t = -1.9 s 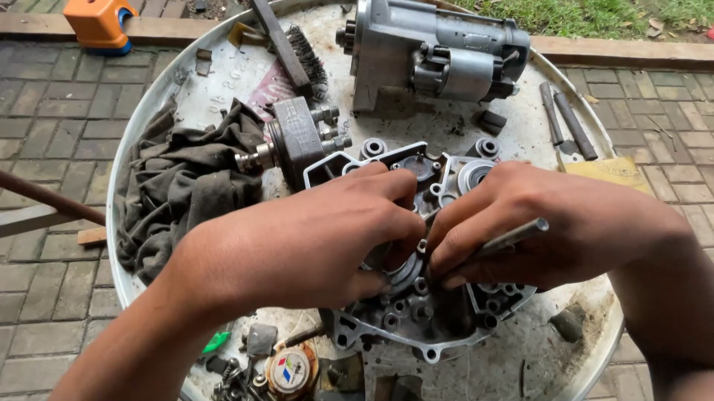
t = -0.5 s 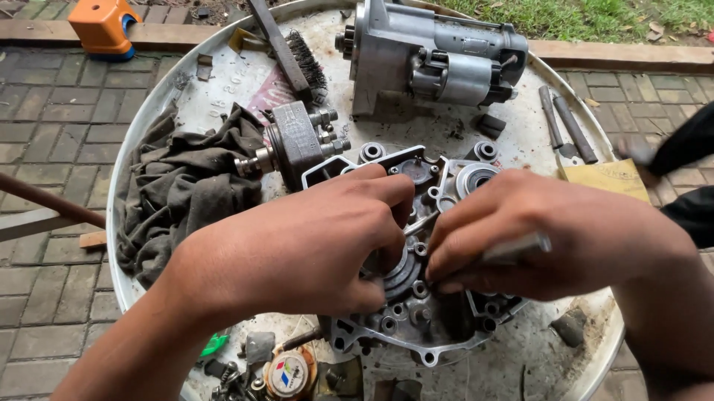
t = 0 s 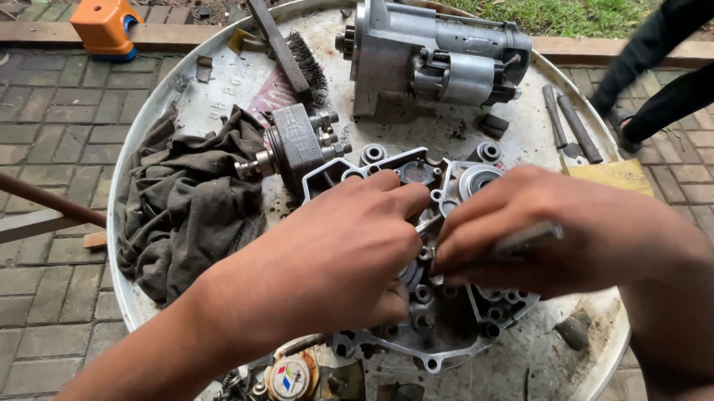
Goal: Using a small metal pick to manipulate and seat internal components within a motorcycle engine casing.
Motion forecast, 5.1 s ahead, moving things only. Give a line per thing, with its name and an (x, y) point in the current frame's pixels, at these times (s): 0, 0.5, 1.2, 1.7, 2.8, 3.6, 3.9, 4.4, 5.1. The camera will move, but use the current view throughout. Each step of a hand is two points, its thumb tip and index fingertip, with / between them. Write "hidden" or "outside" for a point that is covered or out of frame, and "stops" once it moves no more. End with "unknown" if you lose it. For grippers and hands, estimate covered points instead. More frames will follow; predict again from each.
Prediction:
thin metal rod pick: (513, 242) (527, 262) (547, 265) (539, 250) (490, 228) (495, 232) (498, 238) (504, 238) (511, 272)
left hand: (393, 295)/(378, 267) (398, 297)/(384, 271) (389, 306)/(367, 278) (393, 299)/(368, 284) (388, 304)/(373, 279) (392, 305)/(373, 278) (391, 305)/(373, 277) (392, 305)/(376, 278) (391, 308)/(369, 281)
right hand: (456, 286)/(438, 278) (457, 299)/(435, 295) (476, 295)/(446, 292) (472, 289)/(447, 278) (446, 271)/(444, 250) (445, 274)/(445, 256) (444, 279)/(449, 265) (448, 273)/(448, 258) (452, 295)/(446, 293)

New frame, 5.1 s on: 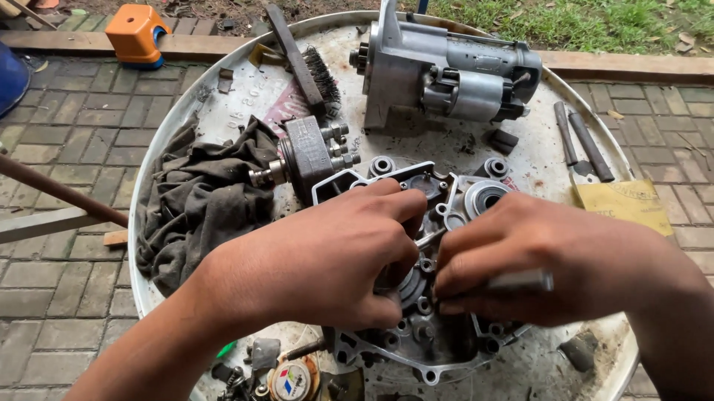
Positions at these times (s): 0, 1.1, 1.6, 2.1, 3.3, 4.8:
thin metal rod pick: (504, 285) (491, 254) (493, 290) (490, 261) (477, 255) (477, 294)
right hand: (447, 306)/(442, 304) (439, 282)/(465, 275) (432, 307)/(464, 295) (436, 286)/(456, 276) (431, 284)/(456, 271) (427, 312)/(457, 303)

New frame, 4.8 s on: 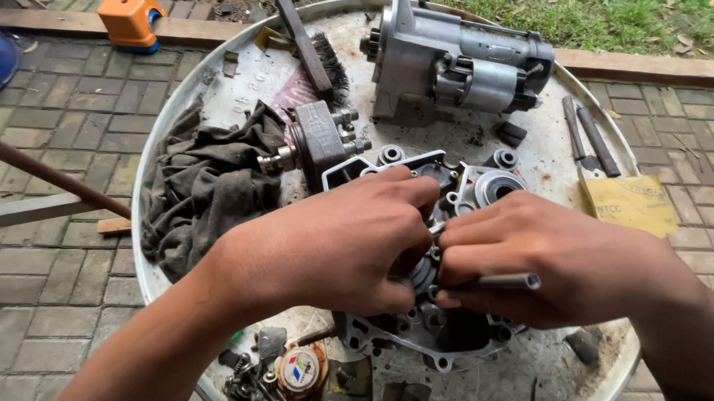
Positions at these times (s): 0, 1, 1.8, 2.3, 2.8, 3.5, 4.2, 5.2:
thin metal rod pick: (496, 283) (497, 225) (507, 231) (522, 249) (524, 253) (516, 253) (502, 245) (512, 276)
right hand: (445, 299)/(475, 292) (453, 269)/(483, 260) (455, 276)/(479, 267) (461, 277)/(481, 268) (463, 275)/(474, 269) (455, 283)/(482, 273) (454, 267)/(469, 263) (452, 291)/(475, 285)

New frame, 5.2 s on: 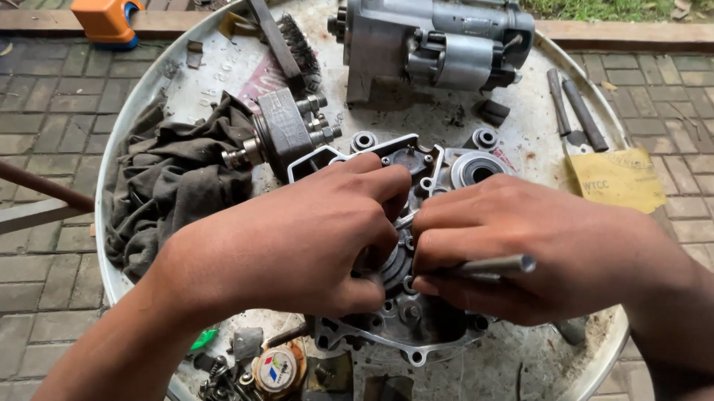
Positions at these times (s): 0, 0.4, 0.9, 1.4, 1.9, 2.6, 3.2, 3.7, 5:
thin metal rod pick: (482, 267) (489, 255) (484, 226) (479, 263) (484, 221) (492, 220) (480, 251) (476, 224) (524, 223)
right hand: (420, 286)/(445, 277) (421, 284)/(450, 278) (427, 263)/(446, 250) (422, 293)/(441, 282) (427, 266)/(438, 252) (429, 269)/(434, 256) (425, 285)/(439, 276) (422, 265)/(439, 252) (443, 286)/(452, 276)

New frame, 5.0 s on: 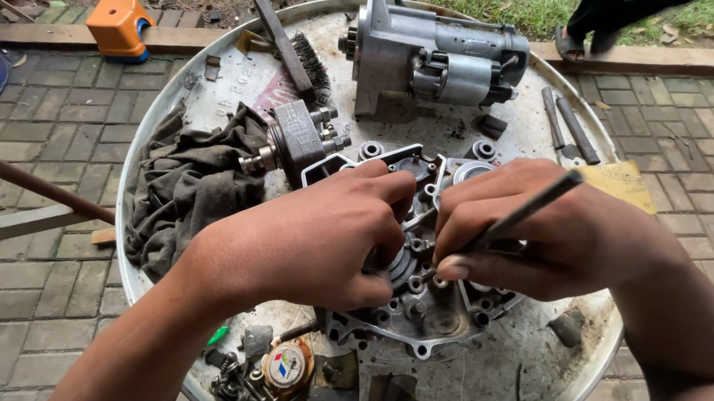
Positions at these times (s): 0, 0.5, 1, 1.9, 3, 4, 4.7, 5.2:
thin metal rod pick: (520, 215) (487, 280) (501, 270) (511, 261) (478, 237) (464, 249) (455, 222) (458, 251)
left hand: (391, 291)/(366, 279) (420, 266)/(417, 250) (481, 293)/(469, 270) (471, 255)/(417, 245) (399, 243)/(369, 237) (403, 239)/(373, 239) (451, 218)/(429, 221) (463, 266)/(466, 230)
right hand: (447, 271)/(455, 266) (440, 296)/(466, 288) (471, 290)/(456, 288) (465, 262)/(454, 283) (420, 272)/(435, 261) (420, 285)/(426, 268) (429, 262)/(439, 252) (497, 274)/(480, 204)

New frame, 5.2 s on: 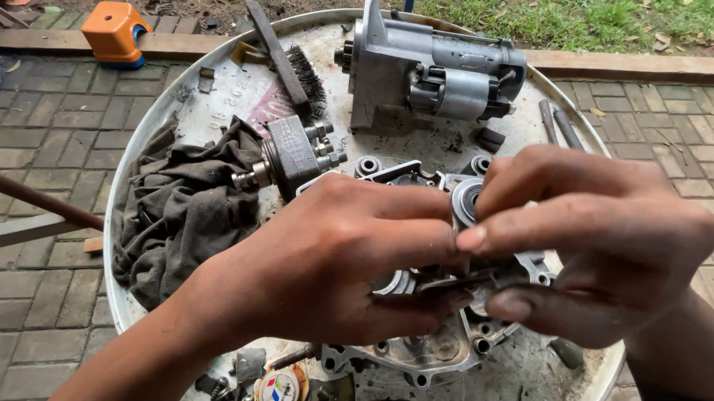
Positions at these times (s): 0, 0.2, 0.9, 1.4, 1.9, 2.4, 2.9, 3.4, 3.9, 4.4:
thin metal rod pick: (457, 283) (463, 286) (471, 287) (460, 289) (448, 298) (439, 299) (459, 304) (483, 310) (489, 305) (481, 299)
left hand: (463, 300)/(465, 260) (463, 304)/(459, 277) (459, 305)/(480, 276) (439, 307)/(446, 294) (433, 332)/(408, 307) (419, 326)/(420, 298) (420, 333)/(438, 326) (421, 346)/(448, 309) (428, 327)/(469, 311) (417, 319)/(423, 307)
right hand: (498, 308)/(479, 232) (493, 309)/(482, 264) (500, 310)/(520, 270) (491, 319)/(499, 270) (498, 299)/(494, 266) (482, 298)/(479, 272) (498, 376)/(473, 327) (553, 344)/(546, 291) (529, 338)/(526, 284) (533, 313)/(499, 275)

